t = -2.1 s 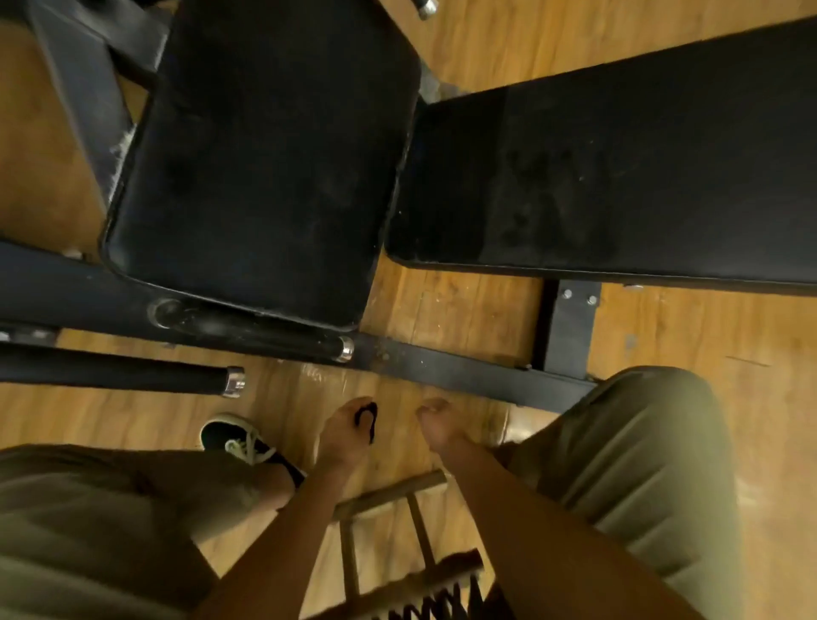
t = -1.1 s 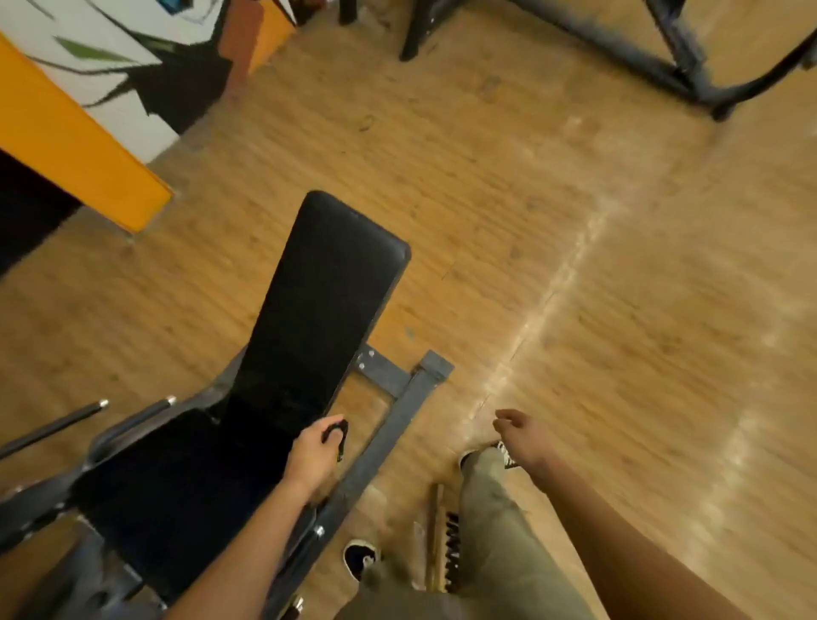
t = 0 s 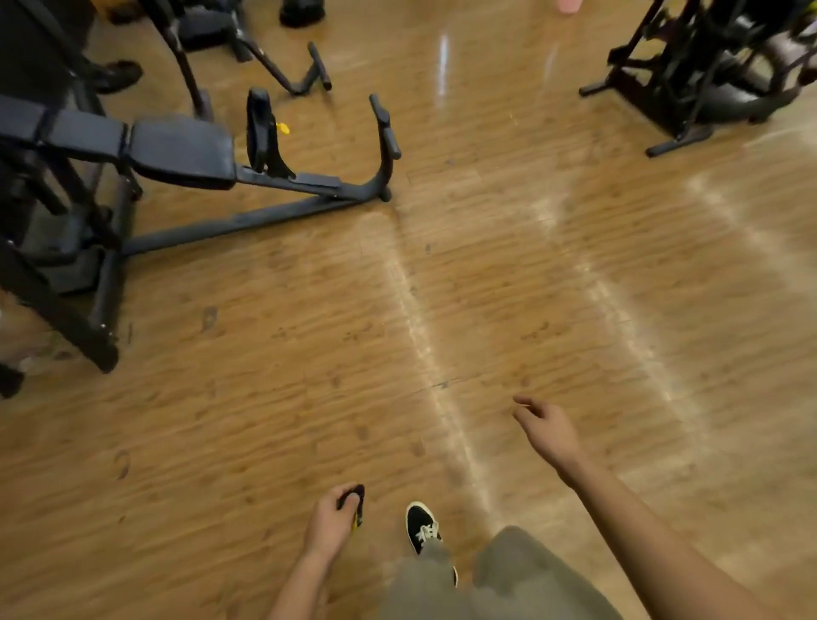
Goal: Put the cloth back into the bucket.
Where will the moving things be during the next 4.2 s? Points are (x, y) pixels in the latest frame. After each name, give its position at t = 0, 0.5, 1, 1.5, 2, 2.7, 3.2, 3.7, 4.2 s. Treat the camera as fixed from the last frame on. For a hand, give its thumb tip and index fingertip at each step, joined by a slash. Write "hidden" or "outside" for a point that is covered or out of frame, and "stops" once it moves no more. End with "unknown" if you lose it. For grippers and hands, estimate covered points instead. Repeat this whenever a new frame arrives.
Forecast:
yellow and dark gray cloth: (355, 502) (388, 319) (406, 257) (420, 141) (451, 85) (507, 5) outside outside outside
left hand: (353, 501)/(361, 492) (389, 313)/(393, 309) (404, 253)/(409, 254) (419, 140)/(426, 141) (449, 84)/(455, 83) (506, 2)/(510, 6) outside outside outside
right hand: (518, 409)/(513, 400) (543, 346)/(540, 344) (555, 203)/(549, 207) (571, 142)/(567, 150) (567, 68)/(563, 74) (598, 1)/(594, 8) outside outside outside

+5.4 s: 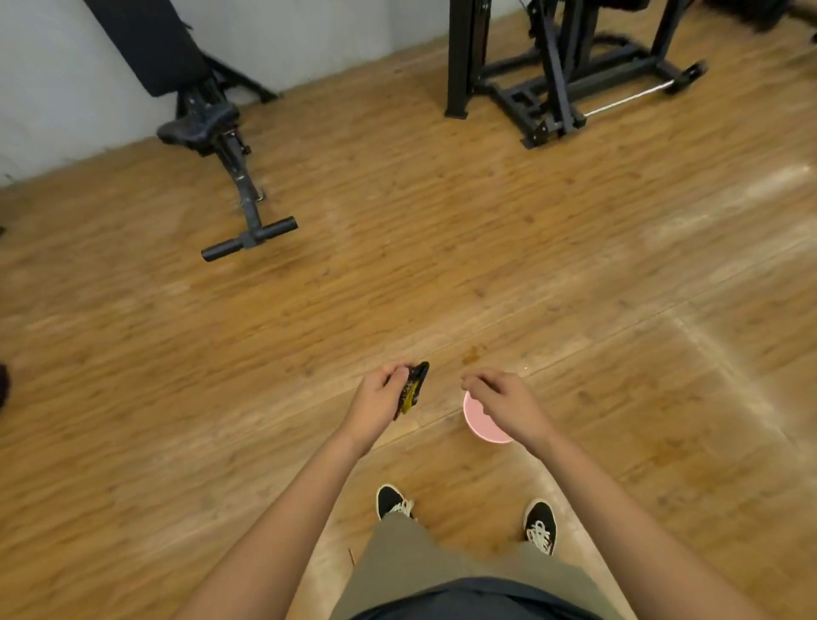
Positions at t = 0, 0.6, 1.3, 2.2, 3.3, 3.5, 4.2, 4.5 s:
yellow and dark gray cloth: (412, 387) (541, 352) (561, 310) (551, 311) (533, 286) (530, 310) (537, 324) (513, 299)
left hand: (404, 366)/(419, 363) (531, 348)/(516, 315) (455, 265)/(473, 246) (561, 296)/(509, 302) (456, 296)/(394, 210) (424, 283)/(392, 228) (482, 332)/(421, 245) (452, 336)/(417, 244)
right hand: (469, 381)/(461, 386) (555, 327)/(558, 339) (587, 229)/(586, 245) (562, 218)/(563, 238) (600, 212)/(648, 111) (599, 200)/(650, 114) (595, 299)/(581, 248) (579, 271)/(550, 211)

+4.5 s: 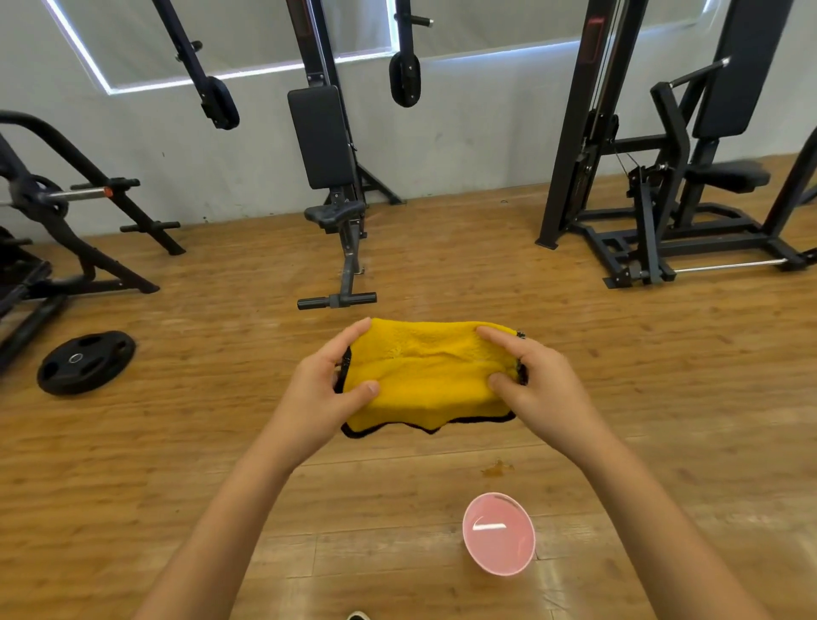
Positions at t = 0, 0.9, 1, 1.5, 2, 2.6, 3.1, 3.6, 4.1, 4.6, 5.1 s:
yellow and dark gray cloth: (431, 375) (431, 398) (428, 401) (417, 394) (434, 416) (427, 417) (463, 457) (424, 455) (451, 491) (474, 540) (470, 553)
left hand: (379, 384)/(372, 318) (378, 373)/(392, 373) (388, 375)/(399, 369) (370, 368)/(383, 363) (402, 383)/(417, 386) (412, 399)/(403, 363) (458, 453)/(455, 426) (410, 454)/(411, 427) (441, 493)/(440, 472) (466, 541)/(464, 530) (464, 555)/(463, 544)
right hand: (493, 373)/(477, 324) (476, 366)/(475, 365) (465, 373)/(472, 347) (476, 368)/(466, 343) (438, 377)/(435, 359) (440, 432)/(428, 368) (466, 438)/(463, 427) (443, 456)/(435, 428) (467, 488)/(461, 464) (485, 537)/(480, 523) (480, 552)/(474, 540)

